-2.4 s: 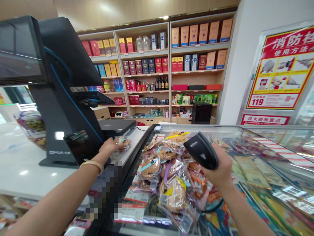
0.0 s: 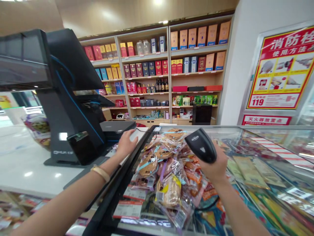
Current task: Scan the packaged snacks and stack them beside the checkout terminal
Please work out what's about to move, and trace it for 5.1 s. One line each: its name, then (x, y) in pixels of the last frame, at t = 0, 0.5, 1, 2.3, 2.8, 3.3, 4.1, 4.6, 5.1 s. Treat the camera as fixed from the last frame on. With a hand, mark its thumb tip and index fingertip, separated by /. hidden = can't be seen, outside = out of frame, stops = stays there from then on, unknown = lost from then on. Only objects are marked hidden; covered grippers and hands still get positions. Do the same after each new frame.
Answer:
black handheld barcode scanner: (201, 146) (199, 149) (194, 152) (184, 155) (201, 144) (202, 146) (207, 148) (202, 146) (191, 166)
purple-trimmed clear snack packet: (122, 146) (122, 146) (124, 141) (145, 129) (175, 133) (177, 134) stops
blue-trimmed clear snack packet: hidden hidden hidden hidden (122, 147) (122, 147) hidden hidden (142, 145)
left hand: (137, 137)/(136, 132) (126, 146)/(113, 147) (124, 139)/(119, 134) (139, 132)/(131, 127) (168, 135)/(169, 137) (154, 139)/(155, 132) unknown
right hand: (198, 151)/(203, 152) (197, 154)/(199, 153) (194, 158)/(195, 153) (186, 162)/(186, 154) (199, 151)/(203, 151) (199, 151)/(203, 151) (203, 152)/(205, 149) (199, 152)/(201, 147) (189, 170)/(192, 162)

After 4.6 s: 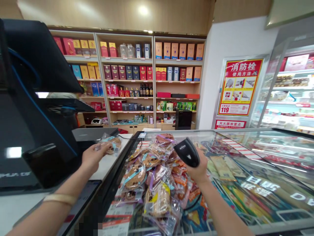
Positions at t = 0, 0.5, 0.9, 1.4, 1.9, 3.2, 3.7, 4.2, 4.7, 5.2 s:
black handheld barcode scanner: (187, 152) (178, 172) (164, 179) (165, 177) (177, 177) (182, 175) (181, 176) (185, 178) stops
blue-trimmed clear snack packet: hidden (130, 156) (131, 153) (130, 156) (135, 170) (129, 175) (131, 176) (127, 180) (121, 163) (118, 157)
right hand: (185, 157)/(186, 153) (177, 176)/(179, 168) (169, 182)/(168, 174) (169, 182)/(169, 173) (176, 182)/(178, 171) (179, 180)/(182, 170) (180, 180)/(183, 171) (183, 181)/(185, 172) (183, 183)/(186, 172) (183, 185)/(184, 173)

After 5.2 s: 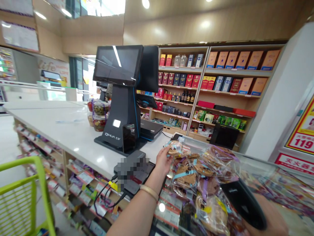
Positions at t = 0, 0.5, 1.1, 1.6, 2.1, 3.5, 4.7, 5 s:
black handheld barcode scanner: (244, 204) (222, 172) (208, 179) (211, 180) (216, 188) (228, 186) (216, 182) (214, 180)
blue-trimmed clear snack packet: (176, 148) (177, 148) (183, 147) (178, 149) (154, 150) stops
blue-trimmed clear snack packet: (185, 177) (185, 177) (185, 177) (185, 177) (185, 177) (189, 173) (179, 146) (185, 152)
left hand: (170, 146)/(168, 148) (173, 148)/(169, 147) (177, 147)/(173, 142) (172, 146)/(170, 146) (159, 151)/(156, 148) (188, 188)/(190, 160) (174, 145)/(176, 145) (181, 149)/(181, 152)
right hand: (241, 209)/(244, 196) (226, 180)/(225, 174) (215, 188)/(212, 179) (216, 188)/(214, 179) (218, 191)/(217, 183) (225, 187)/(228, 182) (220, 189)/(219, 180) (221, 189)/(217, 180)

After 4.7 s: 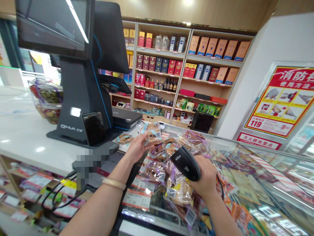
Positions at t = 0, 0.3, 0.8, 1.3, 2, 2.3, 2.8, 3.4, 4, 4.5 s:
blue-trimmed clear snack packet: (152, 134) (157, 139) (157, 141) (130, 140) (124, 138) (124, 138) (124, 138) (124, 138) (124, 138) hidden
purple-trimmed clear snack packet: hidden hidden hidden (156, 152) (157, 151) (159, 150) (155, 143) (154, 132) (162, 135) (124, 136)
left hand: (148, 133)/(151, 133) (155, 136)/(155, 140) (155, 137)/(156, 141) (135, 138)/(135, 135) (156, 146)/(154, 142) (159, 160)/(159, 149) (152, 141)/(154, 141) (149, 134)/(145, 134) (156, 138)/(152, 139) (128, 136)/(125, 135)

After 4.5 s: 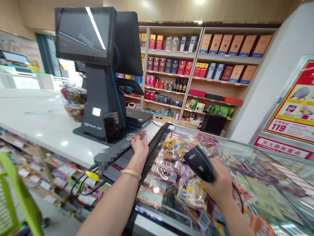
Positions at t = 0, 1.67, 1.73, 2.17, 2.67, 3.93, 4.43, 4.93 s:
black handheld barcode scanner: (200, 164) (199, 164) (199, 163) (194, 169) (187, 173) (191, 174) (195, 169) (194, 169)
purple-trimmed clear snack packet: (165, 171) (154, 153) (154, 153) (154, 149) (158, 149) (135, 133) (133, 131) (133, 131)
left hand: (140, 135)/(138, 134) (154, 140)/(152, 139) (154, 138)/(152, 137) (154, 132)/(152, 132) (154, 131)/(153, 132) (143, 135)/(142, 131) (167, 150)/(165, 141) (164, 154)/(168, 151)
right hand: (202, 170)/(202, 165) (203, 171)/(201, 165) (202, 171)/(201, 165) (197, 176)/(195, 169) (194, 180)/(190, 171) (194, 178)/(192, 172) (196, 174)/(196, 168) (197, 175)/(195, 168)

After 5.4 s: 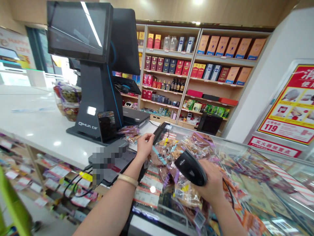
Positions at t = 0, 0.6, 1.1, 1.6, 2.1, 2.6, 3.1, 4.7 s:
black handheld barcode scanner: (190, 168) (190, 168) (191, 167) (195, 161) stops
blue-trimmed clear snack packet: (160, 154) (162, 153) (158, 135) (167, 138) (169, 140) (134, 130) (130, 129) (130, 129)
blue-trimmed clear snack packet: hidden hidden hidden hidden hidden (175, 152) (175, 152) (159, 144)
left hand: (155, 137)/(156, 139) (158, 164)/(161, 148) (155, 131)/(160, 133) (170, 145)/(168, 139) (171, 147)/(170, 143) (144, 131)/(141, 131) (141, 133)/(139, 130) (157, 137)/(156, 140)
right hand: (194, 175)/(192, 167) (194, 175)/(192, 167) (194, 174)/(192, 166) (198, 170)/(197, 164) (198, 167)/(200, 167) (197, 169)/(198, 165) stops

